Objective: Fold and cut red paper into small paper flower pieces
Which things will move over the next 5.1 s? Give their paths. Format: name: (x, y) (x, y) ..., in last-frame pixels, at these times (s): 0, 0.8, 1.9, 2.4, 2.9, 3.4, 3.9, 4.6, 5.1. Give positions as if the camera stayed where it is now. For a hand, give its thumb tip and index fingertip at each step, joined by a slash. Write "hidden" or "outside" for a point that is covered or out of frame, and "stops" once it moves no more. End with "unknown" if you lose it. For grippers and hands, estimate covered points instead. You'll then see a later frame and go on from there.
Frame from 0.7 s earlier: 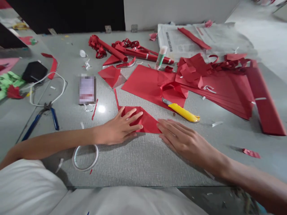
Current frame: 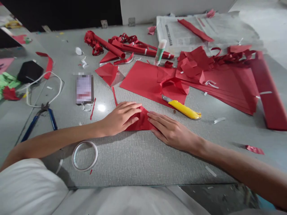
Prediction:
folded red paper piece: (141, 118) (140, 119) (140, 118) (140, 118) (142, 119) (144, 124) (147, 117) (147, 120) (148, 121)
left hand: (137, 119)/(143, 114) (137, 122)/(146, 114) (135, 121)/(145, 113) (135, 121)/(145, 113) (137, 127)/(146, 124) (135, 125)/(144, 118) (135, 126)/(142, 126) (134, 136)/(142, 137) (136, 140)/(145, 139)
right hand: (151, 128)/(141, 120) (153, 131)/(141, 122) (157, 144)/(149, 134) (167, 140)/(155, 125) (170, 138)/(157, 128) (155, 133)/(146, 120) (156, 143)/(146, 138) (162, 120)/(156, 123) (155, 113)/(152, 116)

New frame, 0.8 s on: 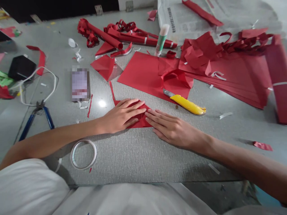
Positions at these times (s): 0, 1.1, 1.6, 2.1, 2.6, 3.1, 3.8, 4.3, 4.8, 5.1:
folded red paper piece: (140, 115) (140, 115) (140, 115) (141, 115) (144, 121) (147, 114) (147, 116) stops
left hand: (137, 119)/(146, 111) (134, 117)/(145, 109) (134, 118)/(145, 109) (136, 124)/(146, 121) (134, 122)/(143, 114) (135, 123)/(142, 123) (134, 134)/(142, 134) (135, 137)/(146, 136) stops
right hand: (153, 128)/(140, 119) (158, 142)/(149, 131) (168, 137)/(156, 122) (172, 135)/(158, 125) (156, 130)/(146, 117) (157, 141)/(146, 136) (163, 117)/(156, 119) (156, 109)/(152, 112) stops

